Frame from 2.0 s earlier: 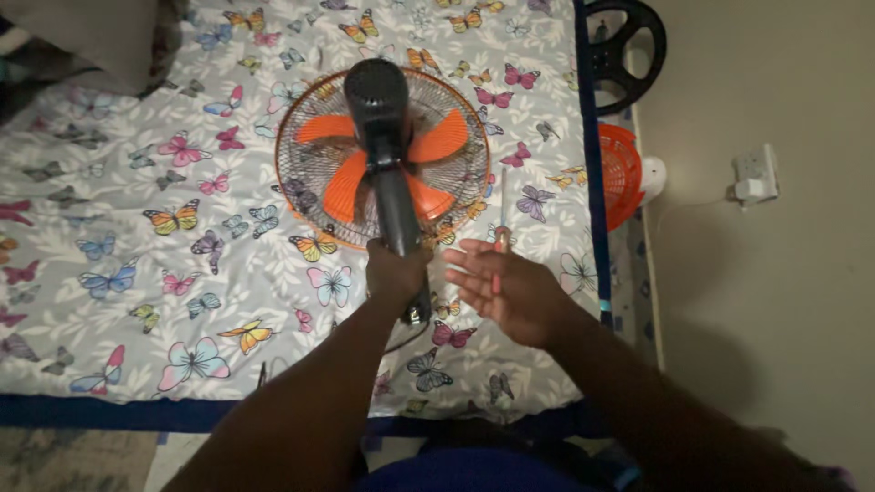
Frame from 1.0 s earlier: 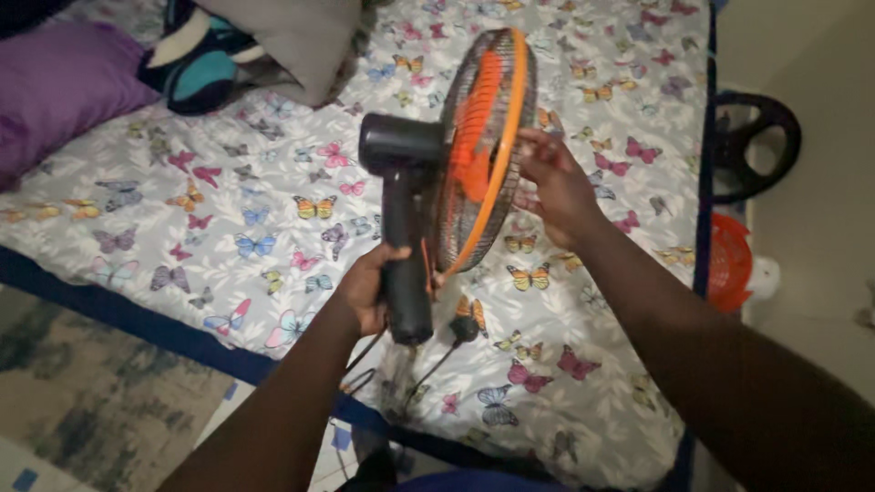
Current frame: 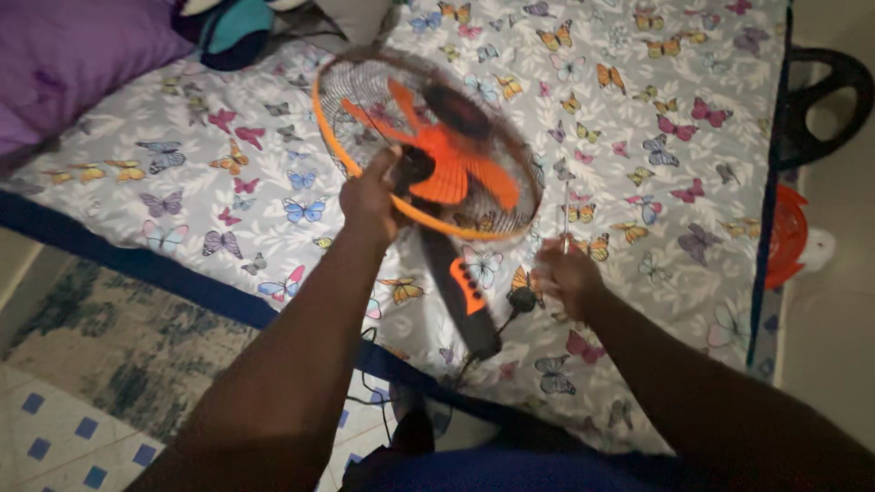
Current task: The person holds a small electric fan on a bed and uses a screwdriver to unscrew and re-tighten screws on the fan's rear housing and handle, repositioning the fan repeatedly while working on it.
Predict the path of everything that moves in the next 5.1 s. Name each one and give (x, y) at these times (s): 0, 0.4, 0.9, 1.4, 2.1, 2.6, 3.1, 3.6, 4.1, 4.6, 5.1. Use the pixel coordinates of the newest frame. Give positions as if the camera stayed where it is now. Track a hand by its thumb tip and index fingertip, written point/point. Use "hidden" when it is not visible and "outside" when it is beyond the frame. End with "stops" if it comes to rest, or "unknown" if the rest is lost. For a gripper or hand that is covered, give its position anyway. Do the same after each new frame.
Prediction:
orange and black electric fan: (431, 175) (483, 165) (487, 169) (486, 166) (481, 121) (483, 120) (479, 117) (481, 103) (530, 97) (527, 169) (531, 195)
red-handled screwdriver: (565, 235) (552, 270) (547, 273) (544, 236) (539, 175) (569, 234) (591, 188) (612, 143) (547, 167) (553, 238) (589, 318)
left hand: (394, 154)/(389, 167) (453, 153)/(440, 164) (448, 157)/(447, 168) (455, 148)/(450, 167) (496, 142)/(498, 158) (510, 142)/(511, 163) (499, 142)/(508, 161) (503, 133)/(508, 148) (532, 211)/(471, 182) (547, 257)/(494, 243) (523, 339)/(532, 308)
right hand: (545, 246)/(543, 243) (542, 280)/(527, 280) (518, 274)/(511, 284) (509, 259)/(499, 272) (530, 186)/(523, 201) (558, 247)/(566, 228) (525, 207)/(527, 220) (577, 166)/(582, 179) (531, 172)/(515, 151) (543, 232)/(537, 209) (594, 320)/(589, 320)

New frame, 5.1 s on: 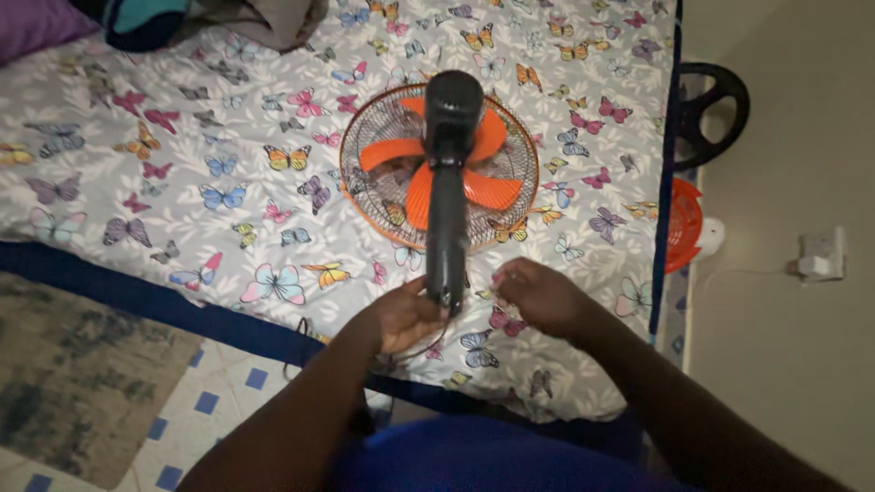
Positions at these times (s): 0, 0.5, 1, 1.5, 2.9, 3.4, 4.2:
orange and black electric fan: (444, 171) (449, 175) (452, 180) (454, 180) stops
red-handled screwdriver: (498, 283) (515, 312) (510, 307) (506, 303) (512, 286) stops
left hand: (441, 310)/(451, 281) (440, 254)/(459, 270) (447, 261)/(461, 282) (454, 264)/(465, 281) (464, 268)/(471, 285) (461, 263)/(471, 280) (458, 260)/(473, 274)
right hand: (501, 284)/(499, 286) (521, 324)/(516, 315) (513, 308)/(525, 303) (510, 301)/(516, 300) (512, 293)/(520, 265) (510, 285)/(510, 265) (510, 293)/(510, 258)

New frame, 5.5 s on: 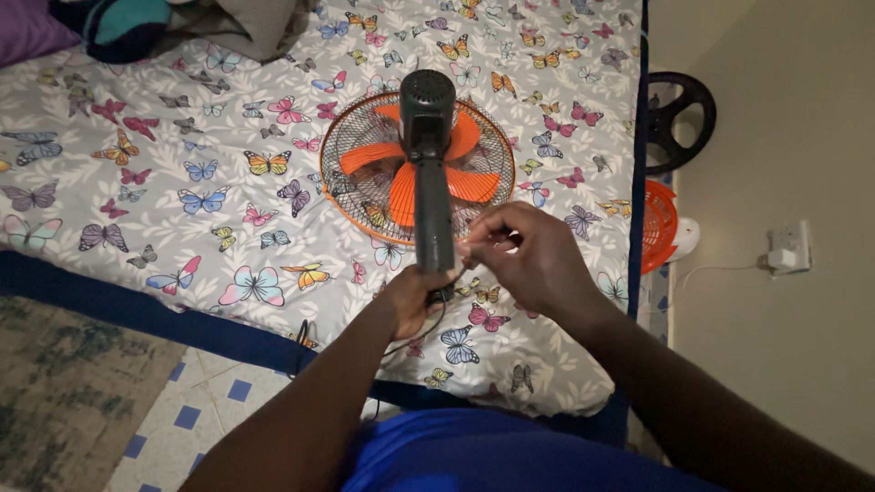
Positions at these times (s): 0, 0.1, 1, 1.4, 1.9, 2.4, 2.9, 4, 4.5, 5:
orange and black electric fan: (425, 172) (426, 173) (426, 174) (426, 165) (445, 156) (486, 156) (570, 191) (585, 243) (589, 235) (584, 234)
red-handled screwdriver: (472, 254) (475, 254) (472, 256) (527, 245) (518, 316) (504, 339) (512, 341) (532, 351) (545, 339) (570, 311)
left hand: (452, 276)/(450, 272) (449, 296)/(447, 281) (440, 298)/(448, 274) (411, 229)/(441, 255) (468, 205)/(476, 239) (530, 268)/(481, 274) (548, 302)/(494, 279) (508, 273)/(507, 302) (495, 277)/(520, 297) (494, 291)/(507, 297)
right hand: (475, 251)/(478, 239) (470, 247)/(475, 221) (480, 258)/(481, 235) (552, 202)/(548, 196) (502, 270)/(486, 271) (502, 284)/(499, 289) (518, 294)/(490, 282) (554, 296)/(540, 306) (543, 279)/(537, 294) (583, 268)/(572, 277)

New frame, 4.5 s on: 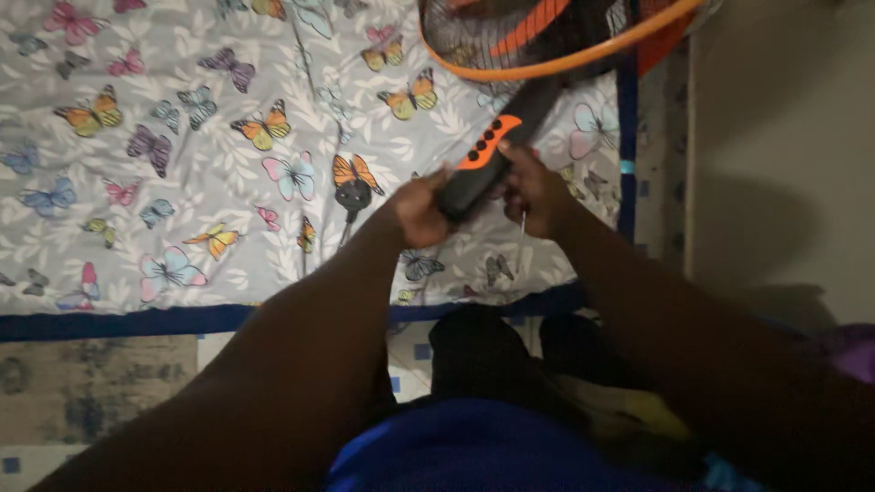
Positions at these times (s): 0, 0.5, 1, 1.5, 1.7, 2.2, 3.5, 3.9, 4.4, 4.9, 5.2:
orange and black electric fan: (554, 55) (550, 53) (551, 27) outside outside (294, 53) (292, 64) stops
red-handled screwdriver: (524, 219) (548, 175) (573, 127) outside outside (318, 36) (378, 102) (382, 101) (381, 112) (370, 144) (369, 146)
left hand: (446, 160)/(484, 173) (454, 174)/(472, 176) (460, 166)/(470, 186) (402, 171)/(420, 169) (386, 172)/(414, 172) (388, 215)/(407, 206) (273, 54)/(273, 68) (260, 45)/(279, 68) (332, 102)/(334, 115) (273, 40)/(283, 60) (281, 33)/(294, 43)
right hand: (504, 144)/(502, 165) (556, 108)/(544, 124) (537, 55)/(559, 59) (447, 1)/outside outside (285, 72)/(326, 19) (310, 80)/(313, 69) (316, 75)/(324, 75) (317, 66)/(323, 76) (302, 116)/(326, 133) (299, 124)/(315, 134)

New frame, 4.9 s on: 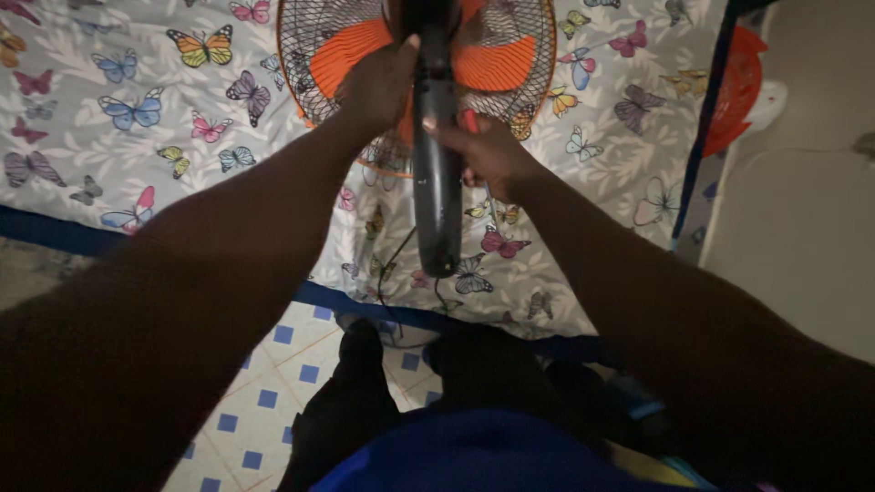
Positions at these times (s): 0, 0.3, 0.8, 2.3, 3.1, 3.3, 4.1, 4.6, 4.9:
orange and black electric fan: (428, 75) (427, 77) (430, 82) (414, 82) (514, 100) (500, 92) (578, 108) (590, 138) (584, 157)
red-handled screwdriver: (480, 167) (482, 170) (486, 166) (509, 134) (581, 167) (564, 154) (601, 235) (581, 263) (577, 261)
left hand: (417, 47)/(410, 65) (423, 43)/(424, 53) (424, 47)/(425, 82) (452, 141)/(402, 72) (520, 175)/(517, 107) (506, 167)/(514, 82) (539, 250)/(515, 226) (549, 271)/(522, 231) (546, 267)/(518, 241)
right hand: (431, 125)/(439, 145) (430, 131)/(433, 142) (444, 120)/(449, 143) (473, 74)/(476, 87) (546, 118)/(541, 114) (542, 104)/(538, 96) (571, 182)/(572, 214) (559, 225)/(560, 234) (571, 193)/(562, 215)

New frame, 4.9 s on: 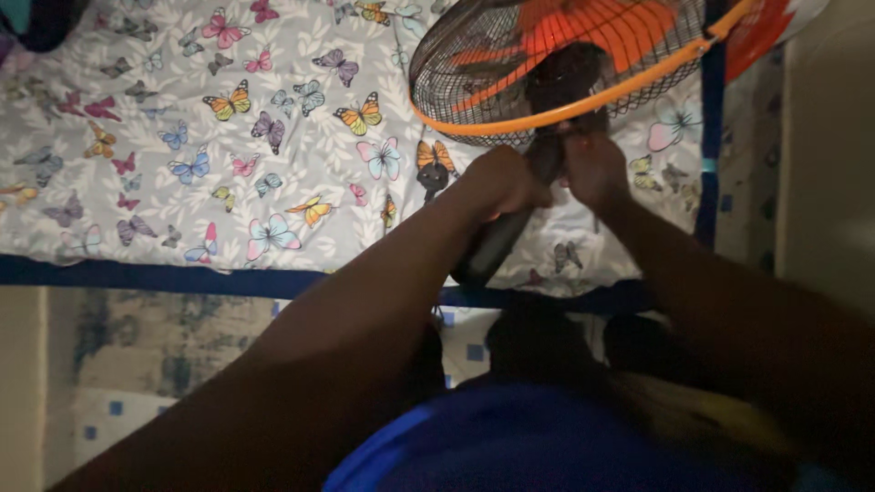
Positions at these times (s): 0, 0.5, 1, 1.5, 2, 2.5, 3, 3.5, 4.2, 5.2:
orange and black electric fan: (563, 89) (562, 90) (549, 100) (531, 120) (528, 125) (524, 128) (521, 134) (521, 116) (514, 94) (489, 65)
red-handled screwdriver: (592, 198) (583, 193) (565, 194) (565, 204) (558, 210) (562, 212) (567, 207) (555, 202) (560, 177) (556, 128)
left hand: (546, 204)/(519, 189) (544, 211)/(514, 191) (526, 220)/(507, 189) (520, 226)/(503, 190) (519, 226)/(501, 194) (514, 229)/(500, 195) (507, 234)/(502, 197) (528, 153)/(495, 142) (500, 105)/(483, 114) (466, 74)/(468, 87)
right hand: (565, 131)/(565, 157) (554, 130)/(554, 139) (553, 153)/(554, 147) (539, 154)/(554, 143) (563, 144)/(562, 160) (554, 153)/(559, 151) (552, 155)/(553, 141) (526, 161)/(533, 148) (556, 104)/(550, 116) (539, 87)/(532, 100)

